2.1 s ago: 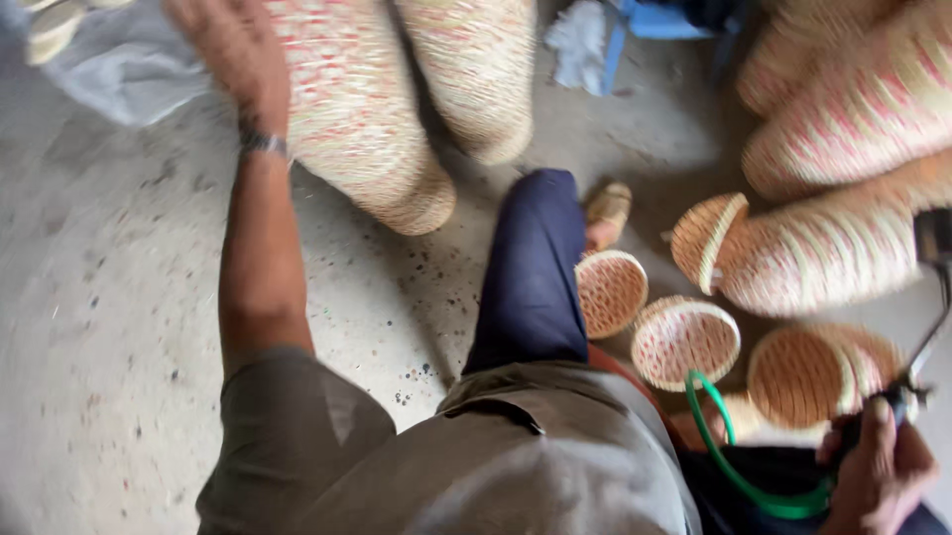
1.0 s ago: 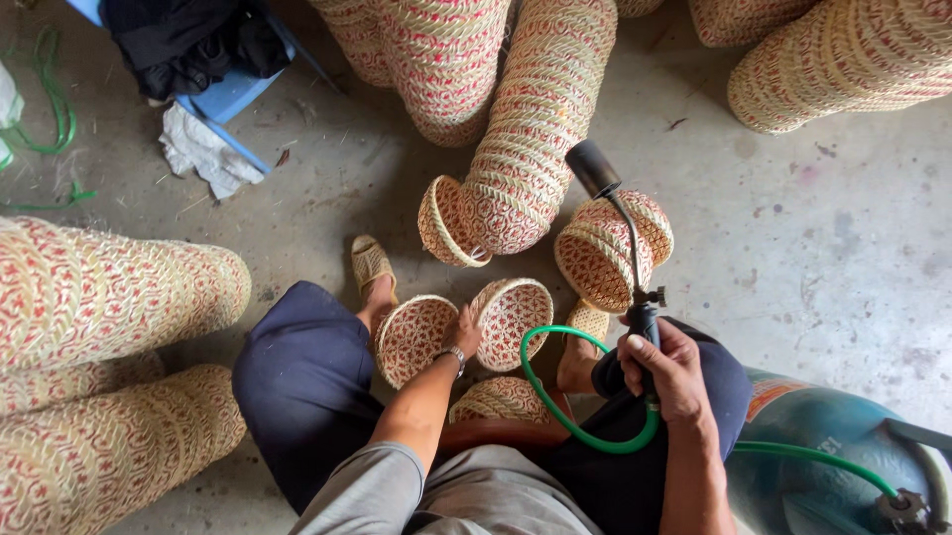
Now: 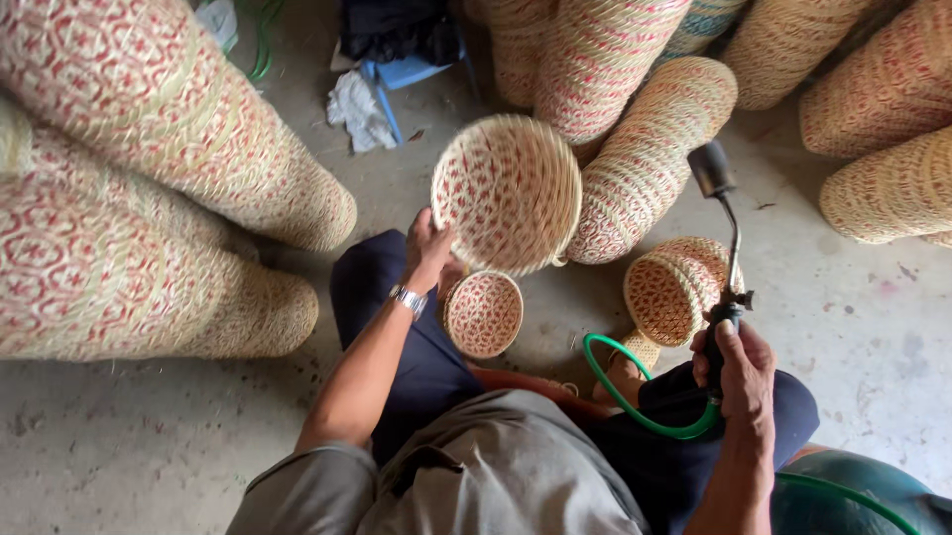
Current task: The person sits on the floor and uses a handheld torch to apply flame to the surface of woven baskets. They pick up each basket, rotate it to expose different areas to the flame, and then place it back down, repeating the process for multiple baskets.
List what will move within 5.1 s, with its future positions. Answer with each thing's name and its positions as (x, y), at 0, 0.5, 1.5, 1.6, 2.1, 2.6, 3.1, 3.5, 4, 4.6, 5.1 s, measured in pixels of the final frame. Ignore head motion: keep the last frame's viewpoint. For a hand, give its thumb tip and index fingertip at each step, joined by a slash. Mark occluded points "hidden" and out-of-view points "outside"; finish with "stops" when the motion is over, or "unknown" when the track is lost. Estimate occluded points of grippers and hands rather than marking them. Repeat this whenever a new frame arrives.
gas torch with green hose: (727, 305) (648, 316) (636, 307) (632, 303) (612, 302) (657, 279) (675, 267) (680, 281) (582, 322) (578, 324) (571, 330)
red-patterned woven basket: (506, 195) (465, 150) (509, 213) (515, 210) (515, 202) (546, 235) (580, 325) (552, 296) (511, 241) (478, 211) (460, 200)
left hand: (450, 227)/(444, 219) (426, 205)/(413, 189) (450, 228)/(439, 204) (457, 233)/(448, 211) (459, 233)/(442, 208) (497, 280)/(494, 265) (507, 278)/(499, 235) (484, 289)/(487, 274) (468, 278)/(466, 259) (451, 264)/(439, 242) (440, 257)/(424, 234)
right hand: (723, 325)/(707, 320) (640, 349)/(642, 364) (628, 333)/(635, 361) (621, 328)/(626, 348) (605, 332)/(619, 339) (612, 298)/(632, 308) (645, 305)/(667, 305) (666, 305)/(663, 319) (584, 347)/(595, 345) (582, 353)/(593, 349) (580, 357)/(590, 357)

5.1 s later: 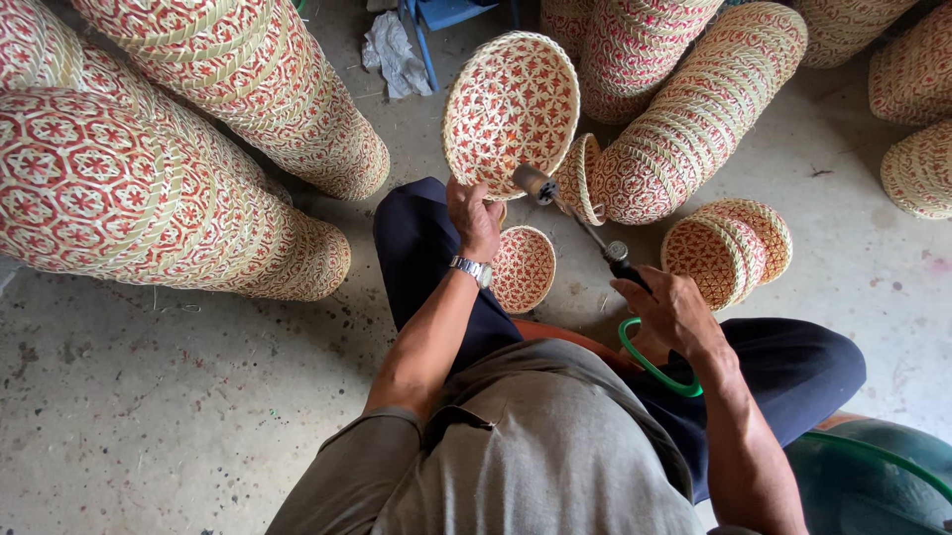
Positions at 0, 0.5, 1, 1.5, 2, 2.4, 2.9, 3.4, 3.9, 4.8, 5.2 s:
gas torch with green hose: (614, 256) (665, 245) (675, 236) (698, 262) (718, 259) (715, 263) (692, 247) (704, 241) (725, 241) (694, 244) (689, 249)
red-patterned woven basket: (512, 114) (509, 115) (524, 138) (524, 138) (520, 121) (532, 133) (529, 105) (520, 145) (488, 128) (485, 77) (486, 81)
left hand: (482, 185)/(467, 164) (458, 158)/(447, 145) (468, 146)/(472, 143) (464, 130)/(464, 129) (479, 84)/(481, 60) (515, 74)/(524, 45) (517, 109)/(514, 75) (478, 124)/(486, 120) (403, 103)/(421, 97) (409, 123)/(429, 98) (413, 115)/(424, 95)
right hand: (622, 281)/(632, 284) (665, 271)/(671, 299) (672, 257)/(672, 287) (697, 279)/(693, 314) (721, 278)/(711, 310) (719, 284)/(709, 315) (695, 270)/(693, 307) (712, 262)/(707, 297) (731, 265)/(726, 299) (697, 270)/(693, 299) (693, 272)/(681, 293)

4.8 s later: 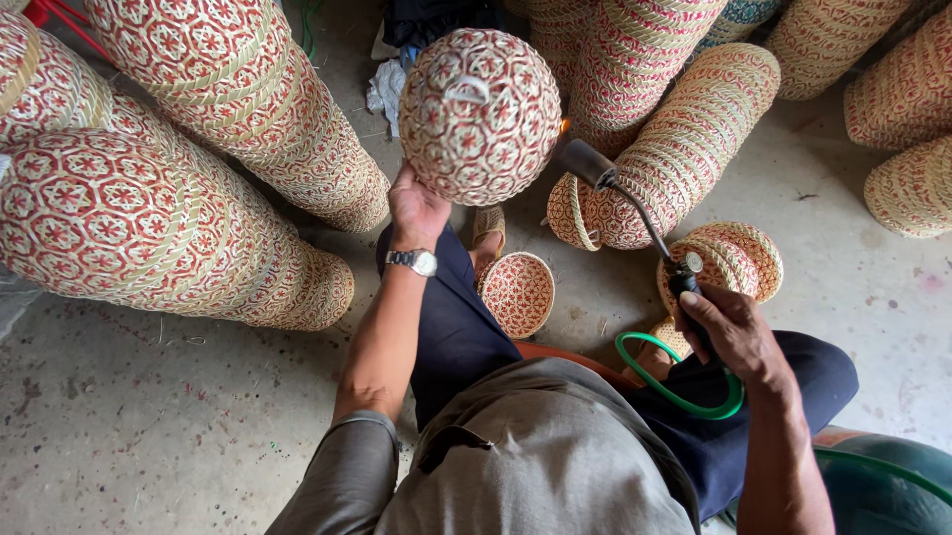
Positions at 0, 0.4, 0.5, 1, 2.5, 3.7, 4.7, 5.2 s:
gas torch with green hose: (681, 272) (676, 277) (671, 281) (682, 254) (677, 234) (738, 175) hidden hidden
red-patterned woven basket: (479, 116) (480, 120) (479, 116) (487, 125) (482, 105) (321, 57) (123, 177) (104, 185)
left hand: (408, 158)/(427, 136) (411, 152)/(421, 133) (408, 147)/(419, 130) (433, 150)/(444, 146) (419, 124)/(431, 110) (236, 175)/(225, 153) (54, 175)/outside unknown
right hand: (685, 297)/(682, 325) (680, 299)/(671, 319) (677, 303)/(671, 327) (685, 275)/(681, 299) (682, 251)/(687, 280) (693, 236)/(687, 247) unknown

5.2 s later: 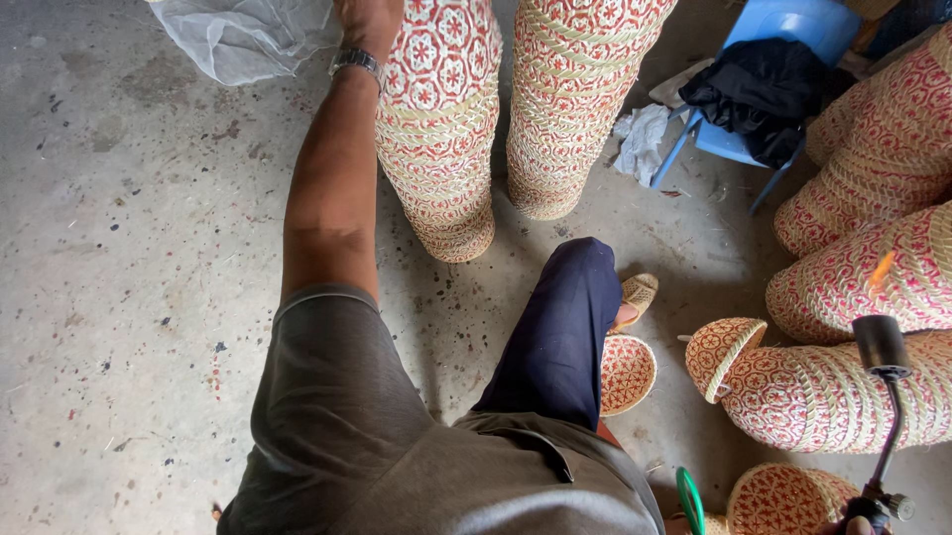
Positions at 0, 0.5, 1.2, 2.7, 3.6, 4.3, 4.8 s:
gas torch with green hose: hidden (903, 492) outside (842, 454) (893, 437) (837, 421) (816, 396)
red-patterned woven basket: (430, 37) (448, 27) stops
red-patterned woven basket: (622, 374) (622, 374) (625, 363) (752, 227) (742, 259) (729, 283) (742, 288)

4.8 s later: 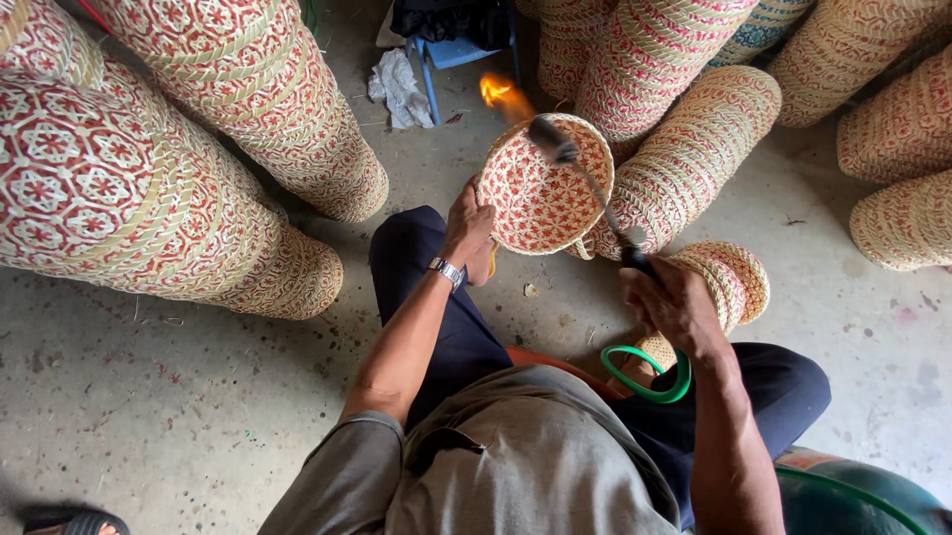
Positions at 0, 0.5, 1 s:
gas torch with green hose: (631, 245) (691, 289) (704, 280)
red-patterned woven basket: (546, 184) (544, 230) (556, 242)
left hand: (488, 204)/(479, 170) (508, 262)/(512, 247) (514, 265)/(517, 251)
right hand: (630, 272)/(633, 295) (665, 309)/(668, 323) (675, 297)/(674, 299)

